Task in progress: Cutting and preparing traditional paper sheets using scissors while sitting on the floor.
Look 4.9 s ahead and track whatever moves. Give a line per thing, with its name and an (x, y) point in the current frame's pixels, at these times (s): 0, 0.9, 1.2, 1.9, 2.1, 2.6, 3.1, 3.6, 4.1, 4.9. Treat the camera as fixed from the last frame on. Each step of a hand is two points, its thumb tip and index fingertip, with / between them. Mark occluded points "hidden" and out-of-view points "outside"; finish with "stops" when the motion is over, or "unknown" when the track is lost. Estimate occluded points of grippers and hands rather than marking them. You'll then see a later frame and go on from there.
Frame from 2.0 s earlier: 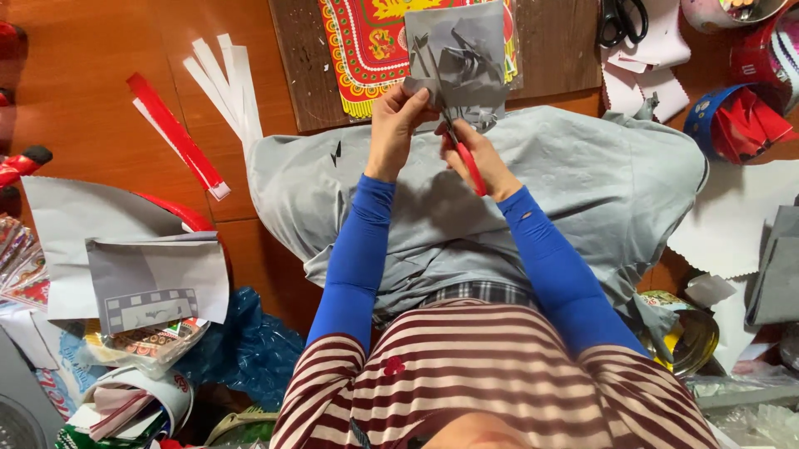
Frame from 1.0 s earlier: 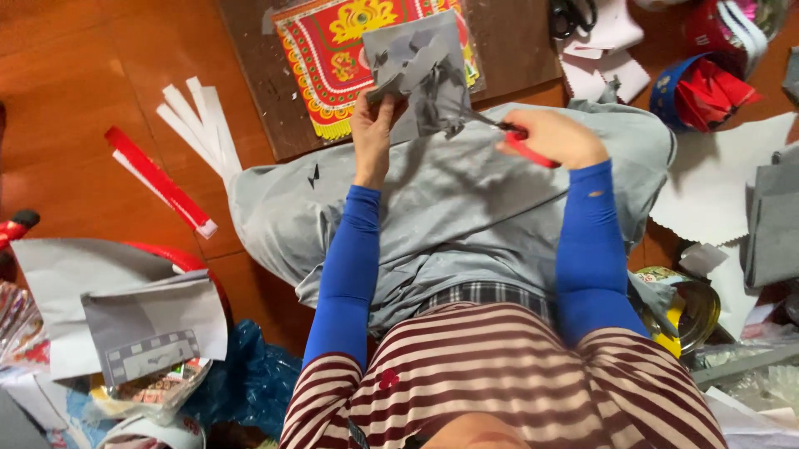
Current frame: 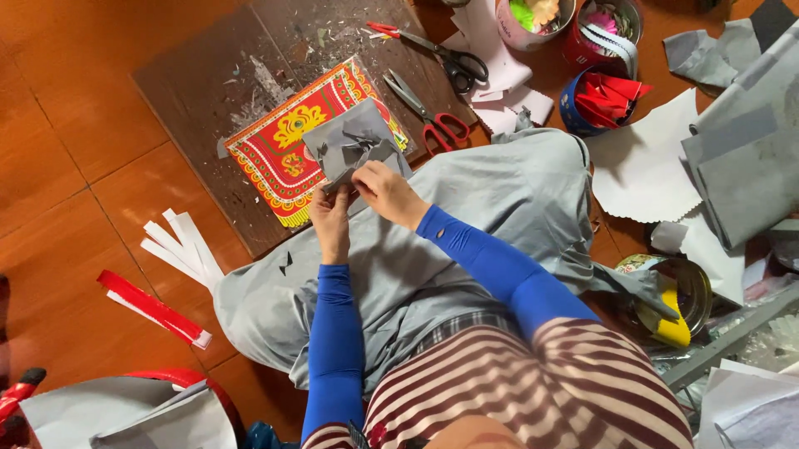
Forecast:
wavy-edged gray paper strip: (341, 181) (341, 186) (343, 169) (334, 208) (344, 201) (358, 196) (428, 114) (510, 57) stops
gray patterned paper sheet: (356, 143) (356, 143) (356, 143) (356, 143) (356, 143) (356, 143) (356, 143) (356, 143) (349, 150) (338, 147)
bunch of gray paper scraps: (360, 146) (360, 146) (360, 146) (360, 146) (360, 146) (360, 146) (360, 146) (360, 146) (360, 156) (327, 162)
left hand: (343, 187)/(341, 180) (345, 188)/(346, 182) (307, 187)/(306, 178) (300, 197)/(309, 184) (311, 195)/(311, 184) (312, 194)/(320, 191) (299, 199)/(314, 185) (330, 200)/(334, 194) (336, 196)/(334, 191) (349, 193)/(337, 177)
right hand: (357, 184)/(356, 180) (358, 191)/(356, 189) (384, 193)/(376, 185) (371, 211)/(355, 198) (379, 191)/(365, 196) (383, 196)/(388, 191) (444, 137)/(441, 130) (413, 141)/(408, 136) (396, 161)/(401, 153) (390, 156)/(380, 140)

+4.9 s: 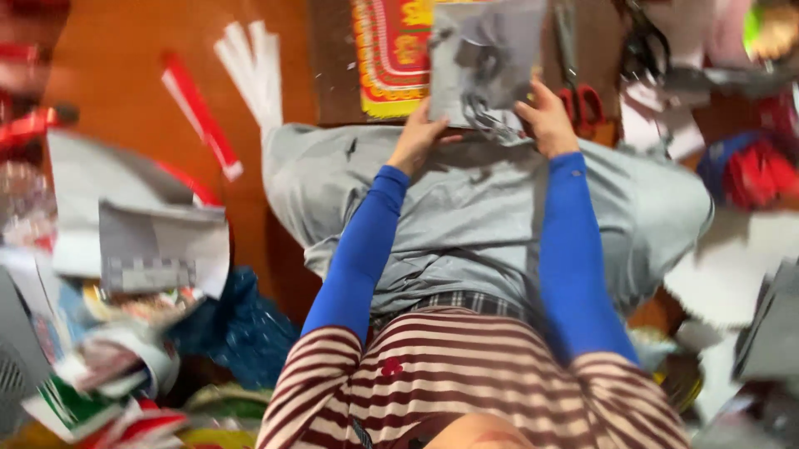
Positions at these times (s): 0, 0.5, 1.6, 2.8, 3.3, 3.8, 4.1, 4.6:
gray patterned paper sheet: (486, 65) (439, 61) (162, 144) (428, 35) (428, 35) (428, 35) (428, 35) (458, 72)
bunch of gray paper scraps: (483, 81) (408, 109) hidden (169, 138) stops
left hand: (447, 117)/(445, 92) (435, 101)/(433, 82) (195, 130)/(176, 116) (378, 115)/(348, 36) (357, 87)/(338, 30) (315, 68)/(301, 19) (315, 24)/outside (412, 106)/(410, 108)
right hand: (514, 106)/(514, 81) (519, 91)/(514, 66) (525, 82)/(513, 71) (777, 43)/(758, 14) (713, 100)/(708, 74) (651, 68)/(647, 42) (605, 94)/(602, 71) (479, 111)/(498, 100)

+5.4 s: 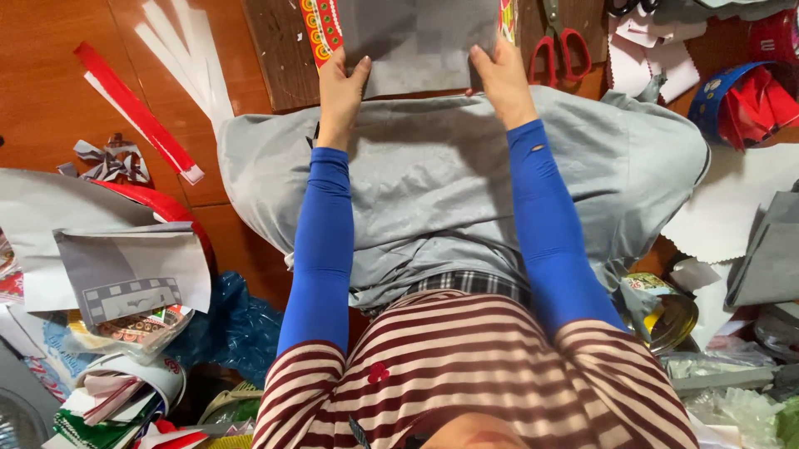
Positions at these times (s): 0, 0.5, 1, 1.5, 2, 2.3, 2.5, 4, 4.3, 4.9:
gray patterned paper sheet: (418, 37) (413, 29) (413, 30) (415, 35) (411, 18) (410, 21) (407, 26) (416, 32) (416, 31) (414, 16)
left hand: (370, 56)/(365, 39) (378, 76)/(374, 56) (380, 87)/(381, 77) (368, 75)/(364, 69) (380, 61)/(363, 38) (380, 58)/(368, 70) (376, 61)/(364, 56) (368, 57)/(356, 59) (366, 57)/(355, 59) (367, 51)/(355, 44)
right hand: (471, 47)/(469, 39) (415, 87)/(410, 70) (411, 71)/(409, 65) (463, 45)/(467, 41) (414, 41)/(407, 28) (452, 18)/(443, 12) (429, 62)/(427, 82) (465, 36)/(474, 30) (468, 34)/(477, 32) (472, 27)/(484, 19)

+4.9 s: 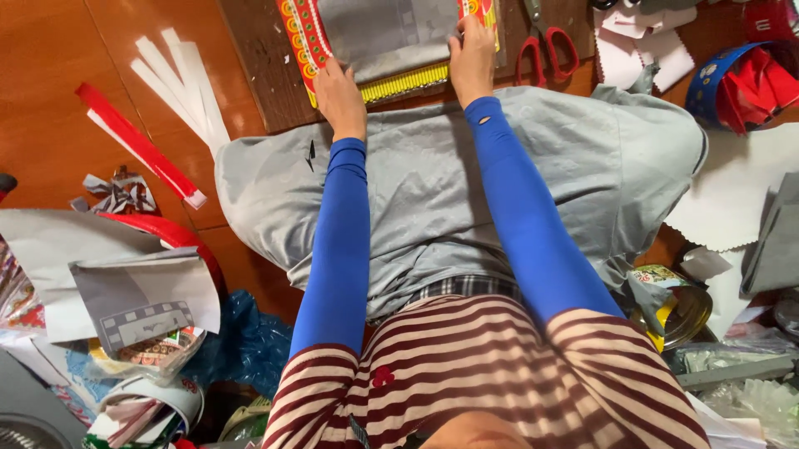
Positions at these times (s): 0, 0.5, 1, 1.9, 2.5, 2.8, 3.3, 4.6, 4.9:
red-handled scissors: (539, 31) (539, 31) (539, 31) (539, 31) (539, 31) (539, 31) outside (380, 93) (381, 79)
gray patterned paper sheet: (390, 34) outside outside outside outside outside outside outside outside
left hand: (352, 70)/(339, 65) (372, 56)/(358, 46) (378, 53)/(359, 44) (347, 55)/(334, 53) (389, 41)/(398, 54) (354, 39)/(354, 46) (344, 31)/(346, 46) (359, 29)/(357, 43) (372, 34)/(370, 52)
right hand: (451, 37)/(461, 28) (449, 15)/outside (396, 70)/(389, 49) (443, 37)/(444, 35) (403, 50)/(405, 44) (508, 1)/outside (511, 15)/outside (383, 94)/(387, 116) (381, 79)/(383, 98)

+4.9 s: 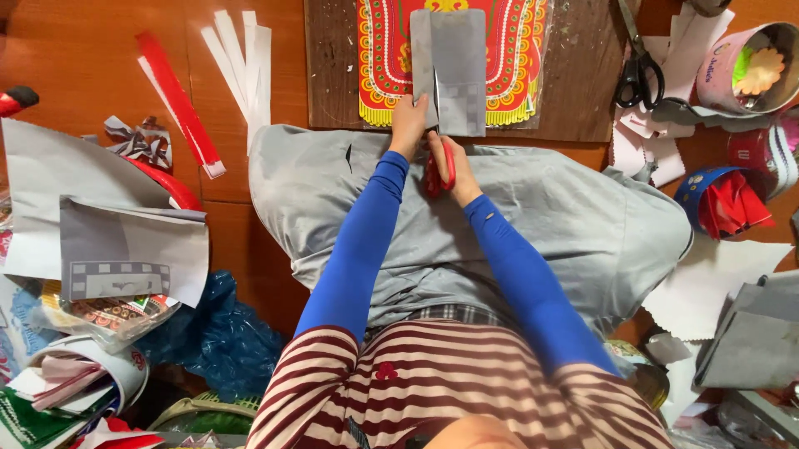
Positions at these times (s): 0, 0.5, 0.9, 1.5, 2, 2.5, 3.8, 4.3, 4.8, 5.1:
red-handled scissors: (438, 135) (443, 119) (442, 114) (450, 97) (449, 95) (562, 73) (529, 87) (525, 63) (517, 77) (505, 63)
gray patterned paper sheet: (453, 71) (465, 75) (473, 76) (487, 80) (498, 74) (504, 90) (334, 115) (184, 249) (98, 301) (98, 301)
straight folded gray paper strip: hidden hidden hidden hidden (431, 52) (429, 68) (330, 24) (192, 169) (201, 185) (250, 104)
left hand: (425, 92)/(416, 106) (427, 101)/(424, 114) (428, 101)/(423, 116) (434, 109)/(438, 115) (429, 100)/(434, 103) (430, 93)/(435, 96) (361, 84)/(363, 96) (210, 173)/(221, 183) (186, 182)/(200, 190) (274, 126)/(273, 115)
right hand: (432, 134)/(426, 150) (437, 116)/(430, 134) (432, 112)/(430, 132) (435, 88)/(437, 109) (432, 91)/(438, 103) (524, 89)/(535, 82) (459, 97)/(457, 101) (461, 97)/(463, 98) (471, 83)/(473, 86) (503, 79)/(512, 76)

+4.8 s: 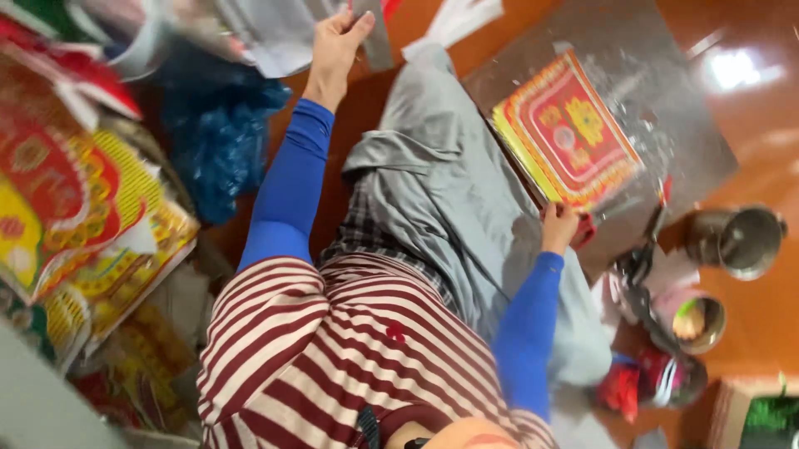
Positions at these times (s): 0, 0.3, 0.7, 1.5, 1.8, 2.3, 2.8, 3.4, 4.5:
red-handled scissors: (587, 227) (587, 212) (606, 214) (579, 179) (567, 183) (576, 191) (578, 199) (568, 199) (539, 184)
straight folded gray paper strip: (373, 31) (496, 38) (530, 74) (550, 87) (551, 105) (577, 110) (581, 102) (593, 106) (616, 113)
left hand: (369, 17)/(367, 33) (487, 67)/(495, 62) (549, 108)/(556, 104) (591, 141)/(597, 135) (592, 166)/(595, 157) (617, 177)/(622, 169) (609, 178)/(613, 173) (593, 182)/(593, 178) (558, 157)/(618, 87)
right hand: (552, 200)/(550, 202) (571, 219)/(576, 224) (582, 218)/(606, 220) (543, 198)/(556, 165) (536, 181)/(548, 167) (545, 192)/(550, 179) (553, 196)/(567, 178) (544, 197)/(569, 175) (514, 191)/(522, 175)

